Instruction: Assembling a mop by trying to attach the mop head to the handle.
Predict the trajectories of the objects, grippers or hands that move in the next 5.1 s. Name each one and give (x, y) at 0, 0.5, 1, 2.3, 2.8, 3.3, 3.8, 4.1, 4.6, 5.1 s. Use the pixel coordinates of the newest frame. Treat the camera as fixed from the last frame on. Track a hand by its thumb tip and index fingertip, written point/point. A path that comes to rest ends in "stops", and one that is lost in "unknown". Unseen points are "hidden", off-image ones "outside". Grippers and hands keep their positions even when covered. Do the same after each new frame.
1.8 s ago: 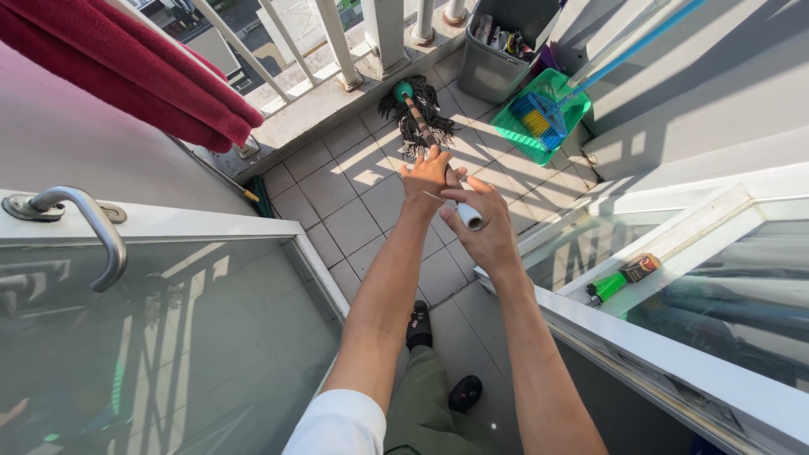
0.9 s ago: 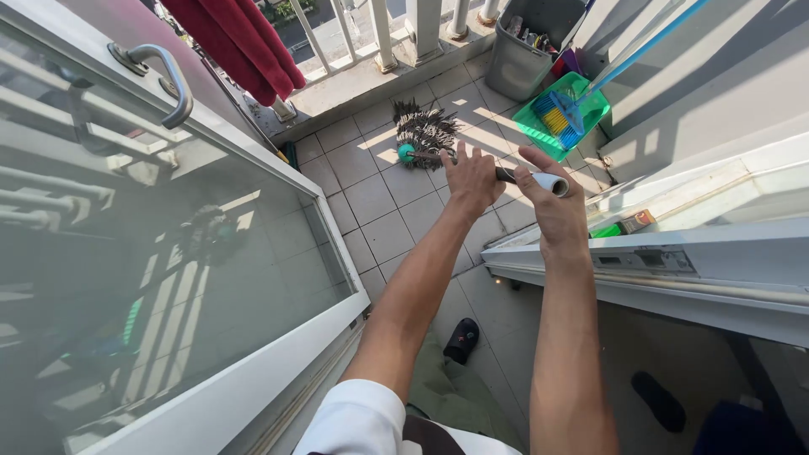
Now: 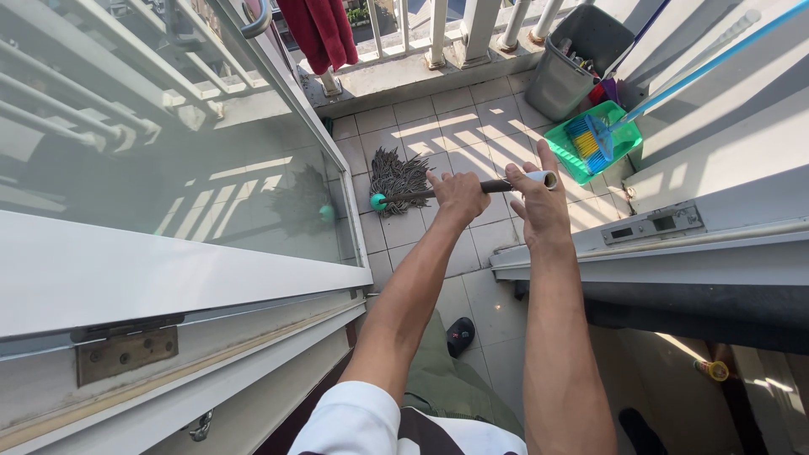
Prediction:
string mop with green cap and dark handle: (430, 193) (410, 176) (397, 169) (503, 133) (518, 141) (478, 176) (410, 215) (395, 227) (379, 237) (431, 237)
left hand: (481, 194)/(472, 195) (466, 164)/(453, 170) (448, 169)/(424, 147) (547, 126)/(529, 86) (560, 155)/(553, 149) (524, 186)/(539, 153) (464, 224)/(482, 197) (447, 234)/(462, 211) (437, 234)/(438, 217) (489, 232)/(492, 236)
right hand: (508, 169)/(544, 142) (474, 121)/(508, 93) (456, 103)/(468, 86) (552, 87)/(544, 12) (540, 116)/(533, 71) (538, 129)/(555, 94) (491, 184)/(515, 151) (460, 201)/(477, 166) (419, 224)/(435, 180) (469, 215)/(485, 166)

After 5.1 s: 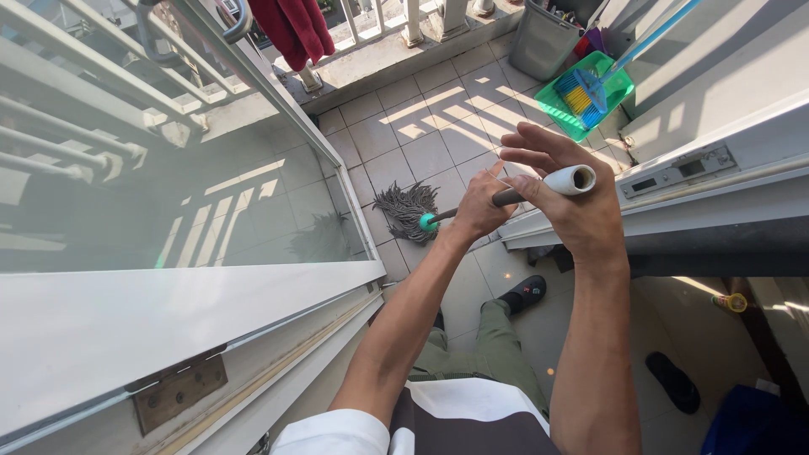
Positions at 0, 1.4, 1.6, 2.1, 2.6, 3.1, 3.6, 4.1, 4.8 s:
string mop with green cap and dark handle: (460, 211) (489, 200) (455, 210) (408, 224) (407, 233) (429, 265) (469, 314) (467, 338) (434, 355)
left hand: (512, 199)/(515, 202) (539, 206)/(558, 166) (503, 205)/(518, 175) (460, 216)/(468, 196) (456, 225)/(461, 210) (461, 245)/(468, 228) (495, 275)/(499, 258) (499, 289)/(505, 276) (478, 302)/(480, 297)
right hand: (513, 181)/(523, 126) (576, 166)/(619, 118) (533, 170)/(571, 119) (477, 193)/(494, 150) (462, 218)/(472, 175) (480, 268)/(475, 230) (544, 324)/(529, 279) (542, 339)/(532, 289) (488, 359)/(486, 297)

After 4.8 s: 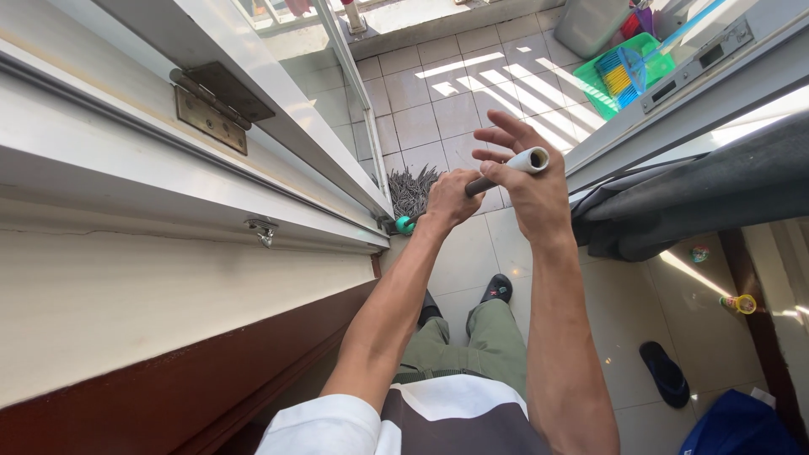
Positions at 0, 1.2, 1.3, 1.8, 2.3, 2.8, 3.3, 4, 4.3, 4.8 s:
string mop with green cap and dark handle: (434, 209) (571, 167) (564, 168) (521, 183) (465, 186) (486, 181) (572, 168) (593, 177) (528, 182) (455, 193)
left hand: (481, 187)/(484, 187) (613, 158)/(607, 153) (601, 163)/(598, 151) (563, 182)/(572, 163) (502, 178)/(516, 174) (538, 176)/(548, 109) (611, 164)/(631, 97) (626, 175)/(659, 109) (563, 177)/(587, 116) (493, 180)/(495, 126)
right hand: (485, 169)/(493, 113) (627, 131)/(648, 69) (620, 131)/(638, 79) (605, 139)/(640, 89) (537, 133)/(560, 88) (595, 120)/(638, 46) (674, 109)/(749, 26) (706, 109)/(772, 46) (636, 118)/(683, 63) (515, 129)/(534, 78)

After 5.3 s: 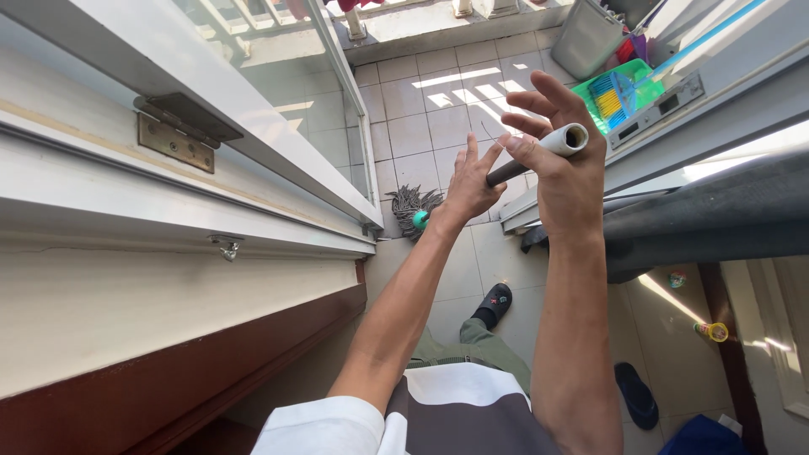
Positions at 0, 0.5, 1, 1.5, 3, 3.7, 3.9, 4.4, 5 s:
string mop with green cap and dark handle: (455, 198) (542, 205) (538, 219) (456, 221) (585, 222) (523, 248) (494, 257) (421, 276) (404, 279)
left hand: (504, 184)/(507, 135) (590, 199)/(581, 143) (575, 213)/(588, 161) (493, 206)/(499, 157) (616, 213)/(611, 167) (556, 234)/(567, 214) (534, 244)/(543, 226) (472, 257)/(481, 246) (451, 255)/(456, 246)
right hand: (506, 144)/(535, 79) (606, 172)/(650, 108) (610, 176)/(643, 137) (517, 167)/(539, 127) (661, 199)/(692, 139) (602, 226)/(617, 192) (563, 245)/(579, 210) (481, 271)/(496, 228) (444, 281)/(449, 245)

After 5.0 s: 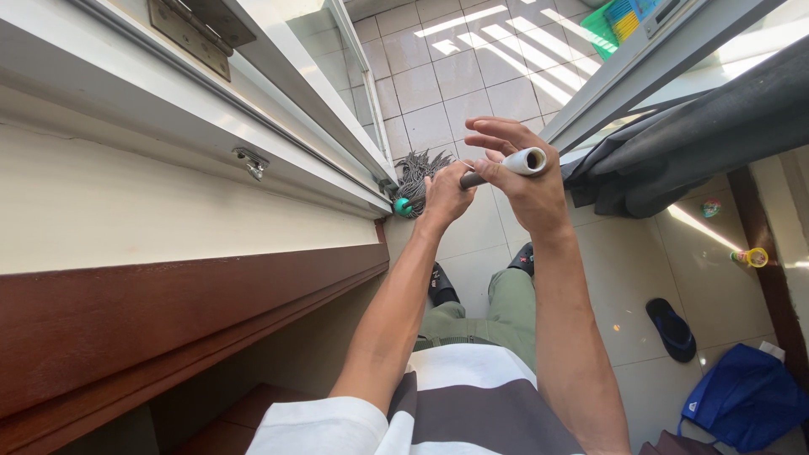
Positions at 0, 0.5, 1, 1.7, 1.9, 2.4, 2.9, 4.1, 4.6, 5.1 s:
string mop with green cap and dark handle: (431, 195) (478, 188) (579, 160) (606, 163) (583, 163) (534, 147) (467, 98) (412, 69) (453, 113) (480, 141)
left hand: (475, 177)/(478, 168) (509, 165)/(515, 150) (611, 139)/(616, 125) (627, 148)/(644, 121) (611, 156)/(623, 129) (540, 152)/(543, 131) (479, 121)/(474, 105) (447, 103)/(438, 87) (497, 134)/(478, 121) (523, 137)/(522, 108)
right hand: (478, 168)/(480, 127) (535, 155)/(540, 90) (675, 123)/(693, 49) (723, 104)/(750, 51) (717, 106)/(755, 54) (615, 127)/(630, 92) (509, 111)/(504, 94) (428, 83)/(421, 49) (478, 114)/(470, 76) (507, 159)/(495, 125)

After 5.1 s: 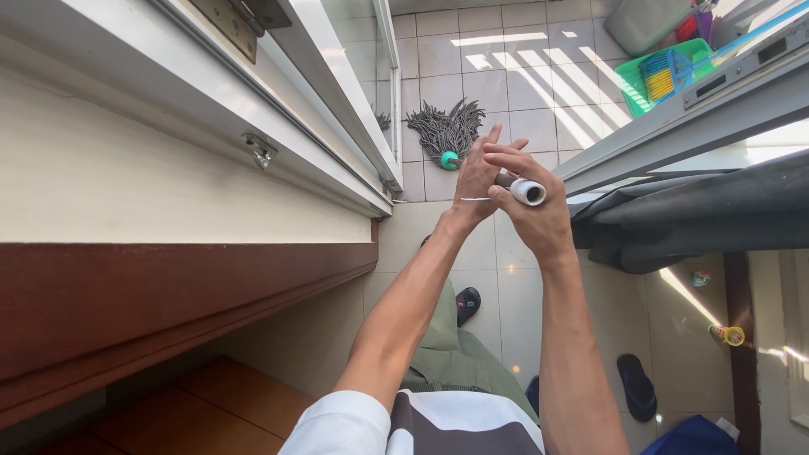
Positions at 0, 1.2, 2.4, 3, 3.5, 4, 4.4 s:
string mop with green cap and dark handle: (473, 168) (465, 88) outside (461, 4) (511, 33) (534, 71) (544, 79)
left hand: (519, 173)/(525, 144) (501, 127)/(499, 97) (481, 43)/(482, 14) (503, 61)/(480, 24) (548, 75)/(547, 73) (550, 111)/(547, 115) (562, 111)/(560, 110)
right hand: (491, 196)/(487, 159) (476, 124)/(470, 102) outside (476, 19)/outside (530, 28)/outside (548, 59)/(557, 11) (555, 73)/(573, 24)

